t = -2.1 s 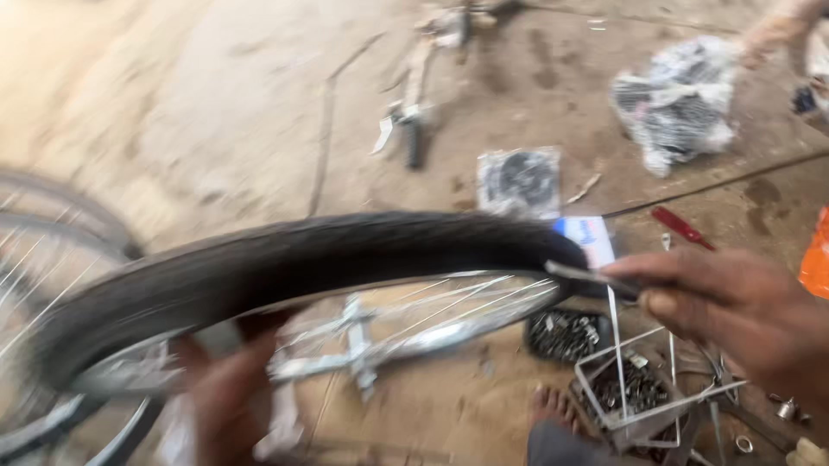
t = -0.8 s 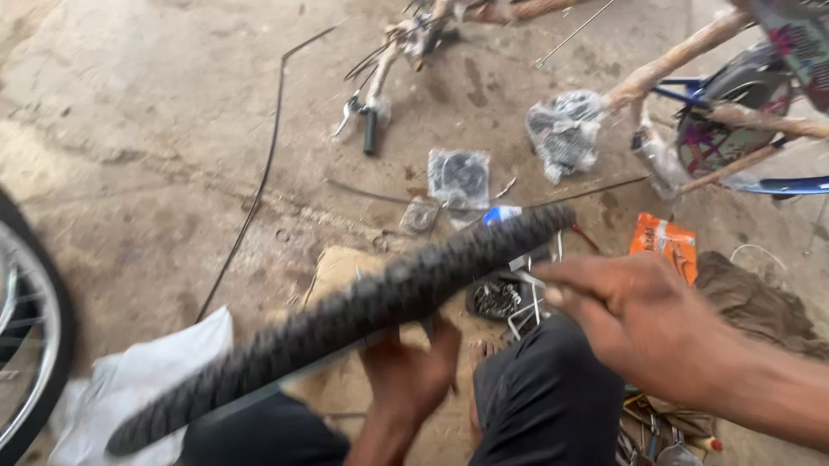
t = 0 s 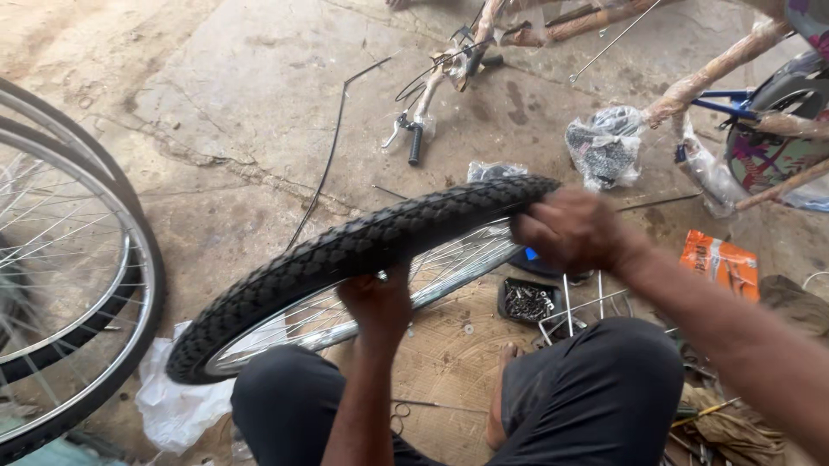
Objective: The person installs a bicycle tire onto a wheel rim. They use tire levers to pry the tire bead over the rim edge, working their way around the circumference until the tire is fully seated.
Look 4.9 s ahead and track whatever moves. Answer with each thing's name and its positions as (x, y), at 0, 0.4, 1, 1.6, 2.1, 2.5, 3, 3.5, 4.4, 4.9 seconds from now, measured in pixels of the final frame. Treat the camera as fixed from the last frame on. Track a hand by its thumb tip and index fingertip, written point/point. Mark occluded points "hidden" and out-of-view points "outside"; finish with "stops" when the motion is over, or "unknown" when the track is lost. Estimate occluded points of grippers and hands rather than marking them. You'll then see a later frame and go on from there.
spoked bicycle wheel with black knobby tire: (369, 278) (374, 287) (379, 301) (377, 274) (374, 291) (377, 286) (371, 295) (388, 304) (356, 275) (370, 243)
metal tire lever: (548, 244) (539, 236) (526, 236) (514, 236) (476, 251) (557, 235) (548, 219) (564, 228) (469, 242) (454, 258)
metal tire lever: (382, 274) hidden hidden hidden hidden hidden hidden hidden (327, 305) (318, 261)
left hand: (400, 254)/(386, 250) (399, 265)/(389, 257) (436, 294)/(410, 276) (370, 277)/(381, 274) (371, 279)/(350, 271) (400, 287)/(366, 271) (400, 305)/(394, 284) (385, 315)/(377, 294) (348, 307)/(316, 282) (385, 178)/(345, 140)
right hand: (527, 220)/(532, 228) (565, 254)/(545, 236) (592, 240)/(581, 249) (538, 260)/(527, 237) (489, 263)/(487, 250) (595, 248)/(571, 226) (564, 234)/(561, 226) (578, 233)/(552, 230) (467, 260)/(466, 241) (460, 272)/(444, 253)

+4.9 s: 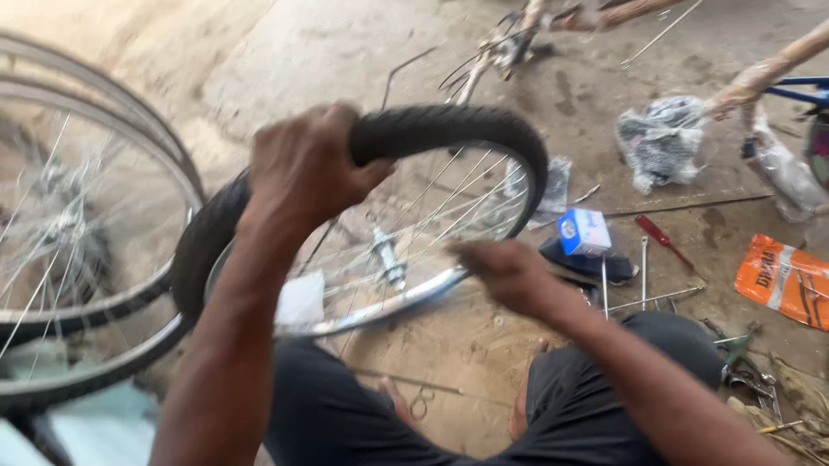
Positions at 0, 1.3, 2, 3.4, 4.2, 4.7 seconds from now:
spoked bicycle wheel with black knobby tire: (369, 227) (391, 268) (367, 289) (435, 224) (472, 226) (457, 224)
metal tire lever: (456, 250) (527, 210) (517, 217) (433, 198) (453, 180) (465, 169)
metal tire lever: (321, 241) (345, 295) (293, 334) (462, 344) stops
left hand: (384, 167)/(349, 132) (472, 247)/(480, 169) (410, 228)/(423, 205) (390, 192)/(342, 194) (465, 201)/(445, 198) (438, 188)/(417, 168)
right hand: (462, 263)/(446, 244) (544, 227)/(538, 212) (537, 223)/(523, 213) (452, 214)/(440, 195) (525, 153)/(516, 146) (479, 184)/(473, 180)

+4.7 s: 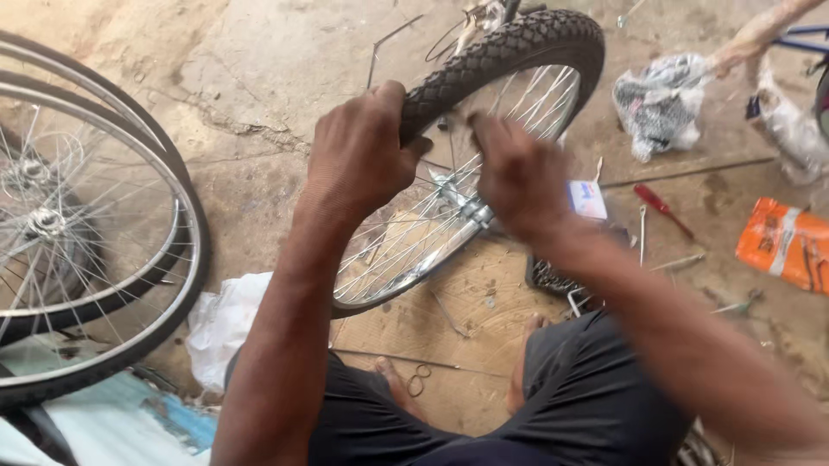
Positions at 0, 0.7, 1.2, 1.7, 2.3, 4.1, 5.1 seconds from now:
spoked bicycle wheel with black knobby tire: (451, 181) (444, 172) (455, 155) (453, 165) hidden hidden (447, 158)
metal tire lever: (460, 119) (465, 101) (426, 111) (389, 186) (361, 243) hidden hidden
left hand: (428, 142)/(405, 119) (450, 51)/(442, 49) (465, 64)/(444, 58) (477, 80)/(462, 37) unknown
right hand: (475, 136)/(470, 131) (471, 79)/(452, 90) (418, 116)/(408, 132) (373, 203)/(368, 202) (362, 253)/(361, 253) (334, 278)/(330, 277) (363, 183)/(350, 181)

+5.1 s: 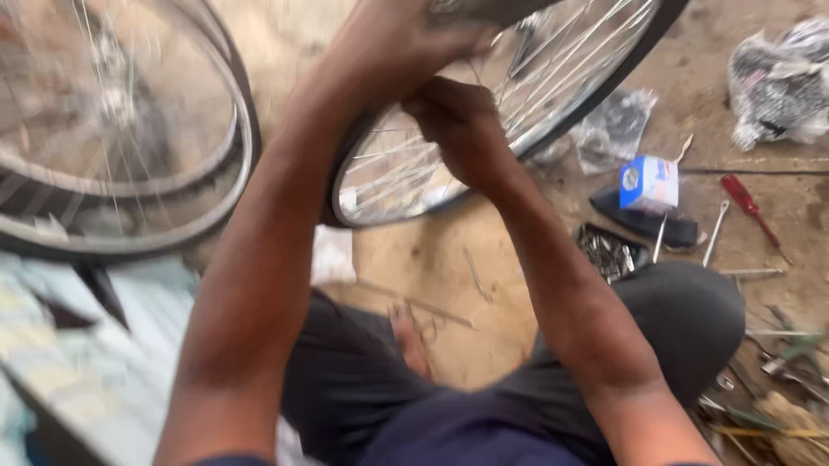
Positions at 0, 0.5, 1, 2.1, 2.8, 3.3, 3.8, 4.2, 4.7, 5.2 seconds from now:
spoked bicycle wheel with black knobby tire: (499, 97) (491, 98) (538, 86) (475, 92) (469, 63) (466, 63) (470, 74) (563, 43) (486, 71) (523, 87)
black rubber inner tube: hidden hidden hidden hidden hidden hidden (477, 157) (502, 152) (535, 147) (597, 101)
left hand: (489, 55)/(471, 3) (484, 12)/(467, 15) (593, 4)/outside (379, 85)/(387, 107) (380, 77)/(395, 108) (379, 73)/(396, 93) (393, 89)/(414, 112) (519, 188)/(483, 123) (462, 108)/(420, 56) (415, 158)/(403, 100)
right hand: (407, 121)/(394, 117) (380, 167)/(386, 159) (426, 225)/(423, 223) (430, 122)/(405, 120) (433, 129)/(426, 134) (417, 109)/(404, 120) (465, 165)/(462, 179) (534, 165)/(528, 161) (566, 82)/(568, 93) (675, 38)/(679, 26)

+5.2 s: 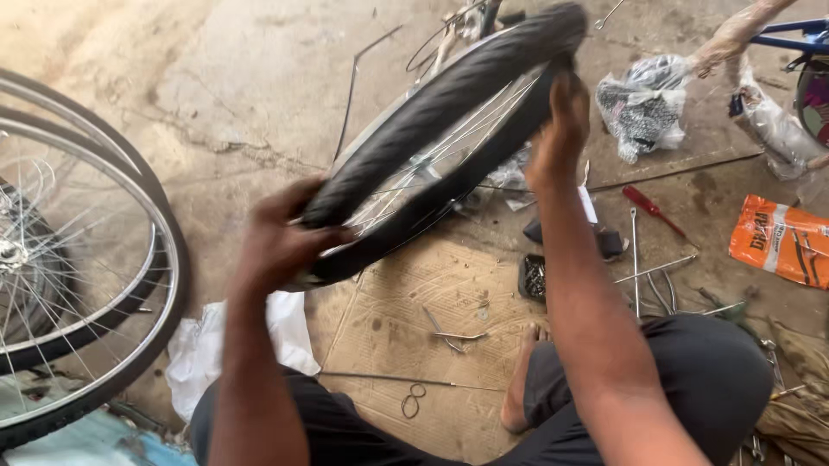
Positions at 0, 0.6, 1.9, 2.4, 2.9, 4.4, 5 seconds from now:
spoked bicycle wheel with black knobby tire: (434, 153) (343, 166) (289, 179) (294, 179) (292, 181) (322, 171) (343, 171)
black rubber inner tube: (499, 149) (409, 159) (388, 244) (370, 196) (387, 185) (382, 195) (387, 325)
left hand: (348, 235)/(325, 180) (383, 38)/(333, 54) (251, 73)/(210, 106) (330, 104)/(278, 92) (322, 86)/(267, 76) (289, 104)/(264, 94) (354, 99)/(316, 83)
right hand: (545, 93)/(546, 82) (411, 147)/(402, 158) (379, 230)/(381, 224) (399, 96)/(397, 109) (411, 136)/(419, 146) (360, 144)/(362, 101) (344, 340)/(346, 321)

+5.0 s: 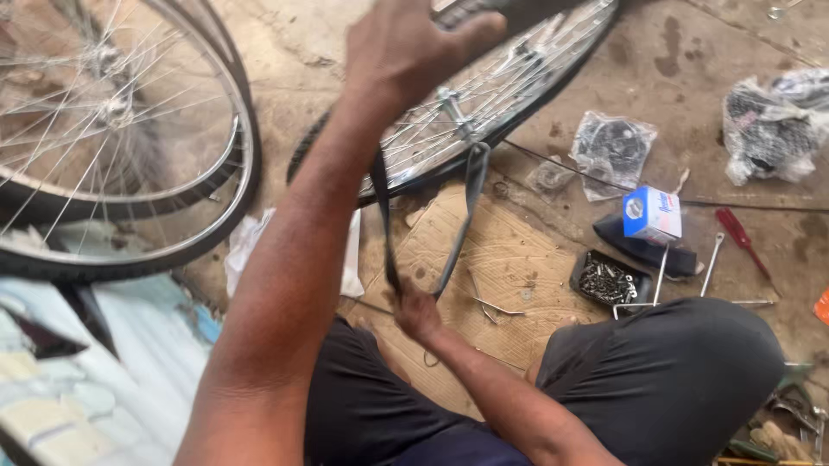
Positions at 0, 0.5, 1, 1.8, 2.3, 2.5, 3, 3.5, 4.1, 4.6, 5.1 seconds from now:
spoked bicycle wheel with black knobby tire: (453, 104) (444, 107) (440, 87) (473, 18) (442, 82) (475, 71) (437, 66) (434, 99) (451, 103) (482, 109) (464, 94)
black rubber inner tube: (434, 278) (416, 264) (426, 241) (460, 224) (422, 192) (445, 180) (410, 175) (424, 185) (458, 168) (480, 174) (474, 162)
left hand: (494, 22)/outside (490, 35)/(435, 28) (454, 66)/(389, 69) (470, 39)/(404, 48) (489, 31)/(431, 14) (453, 40)/(400, 29) (347, 105)/(310, 62) (409, 88)/(380, 57) (440, 144)/(409, 110) (501, 117)/(472, 90) (463, 89)/(411, 77)
right hand: (390, 280)/(396, 263) (346, 292)/(356, 247) (379, 252)/(382, 222) (386, 216)/(395, 198) (458, 259)/(457, 251) (511, 261)/(509, 253) (515, 238)/(513, 239) (436, 276)/(427, 268) (490, 245)/(490, 242) (389, 287)/(392, 282) (394, 203)/(396, 204)

